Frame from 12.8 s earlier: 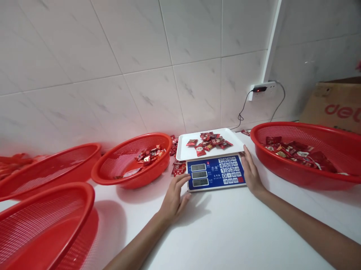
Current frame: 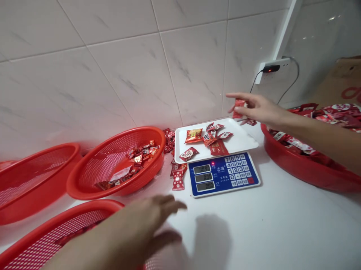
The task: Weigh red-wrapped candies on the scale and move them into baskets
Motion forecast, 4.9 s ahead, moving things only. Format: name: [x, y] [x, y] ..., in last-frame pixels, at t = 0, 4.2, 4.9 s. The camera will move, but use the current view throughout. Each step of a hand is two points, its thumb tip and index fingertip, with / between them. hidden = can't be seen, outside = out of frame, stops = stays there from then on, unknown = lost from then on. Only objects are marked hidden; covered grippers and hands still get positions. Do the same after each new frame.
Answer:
bunch of red and gold candies: [211, 138] [214, 138] [220, 140]
left hand: [179, 208]/[185, 191] [223, 150]/[218, 126] [223, 147]/[226, 135]
right hand: [230, 112]/[220, 99] [209, 121]/[212, 119] [229, 109]/[234, 114]

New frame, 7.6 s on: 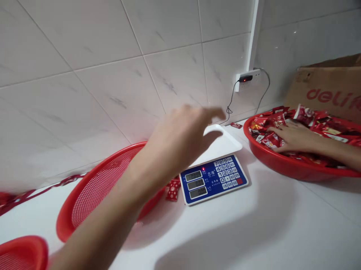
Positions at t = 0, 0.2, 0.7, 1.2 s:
bunch of red and white candies: hidden [276, 134] [248, 102] [195, 143]
left hand: [215, 138]/[222, 127] [225, 128]/[229, 117] [180, 139]/[178, 130] [179, 141]/[178, 135]

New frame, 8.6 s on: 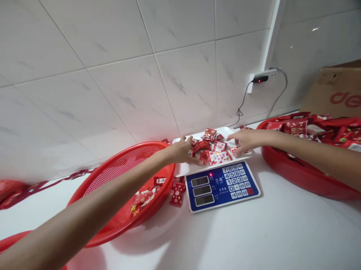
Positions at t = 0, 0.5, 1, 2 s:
left hand: [204, 165]/[193, 138] [169, 150]/[170, 144] [180, 165]/[177, 157] [209, 154]/[206, 132]

